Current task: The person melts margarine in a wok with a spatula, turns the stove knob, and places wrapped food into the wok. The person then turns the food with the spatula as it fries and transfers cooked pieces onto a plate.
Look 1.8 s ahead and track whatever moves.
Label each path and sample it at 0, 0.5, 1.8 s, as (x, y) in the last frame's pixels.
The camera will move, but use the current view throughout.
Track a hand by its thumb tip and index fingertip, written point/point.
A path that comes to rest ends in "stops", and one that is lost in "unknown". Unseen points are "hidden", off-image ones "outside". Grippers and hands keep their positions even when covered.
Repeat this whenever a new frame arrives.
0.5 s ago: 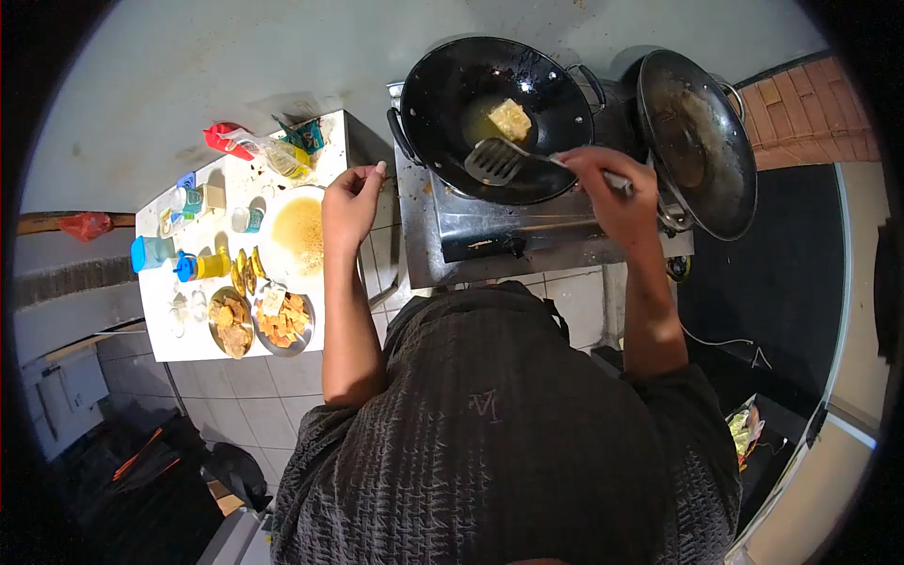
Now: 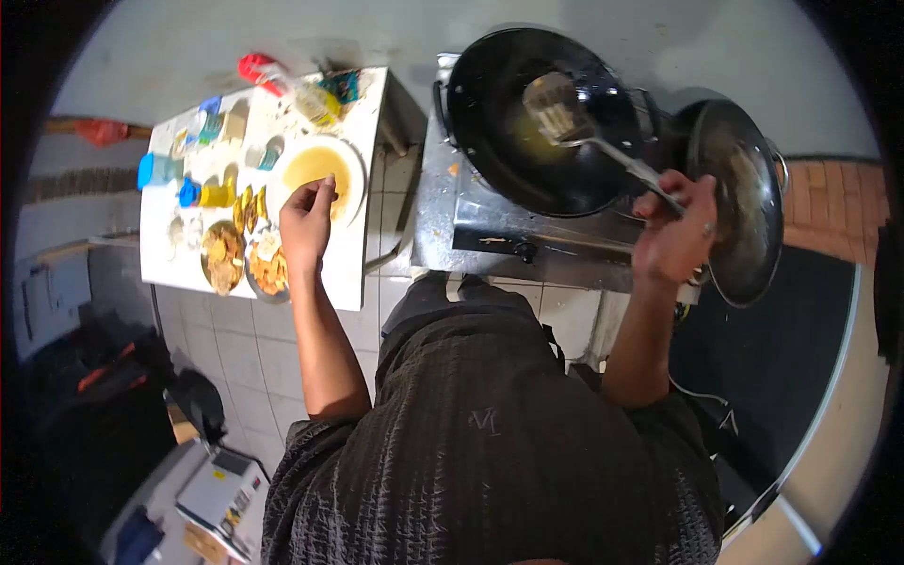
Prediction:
slotted metal spatula: (605, 147) (315, 191) (537, 214)
left hand: (330, 179)/(333, 190) (237, 267)/(247, 273) (305, 229)/(310, 235)
right hand: (710, 185)/(682, 196) (337, 244)/(344, 251) (520, 253)/(517, 240)

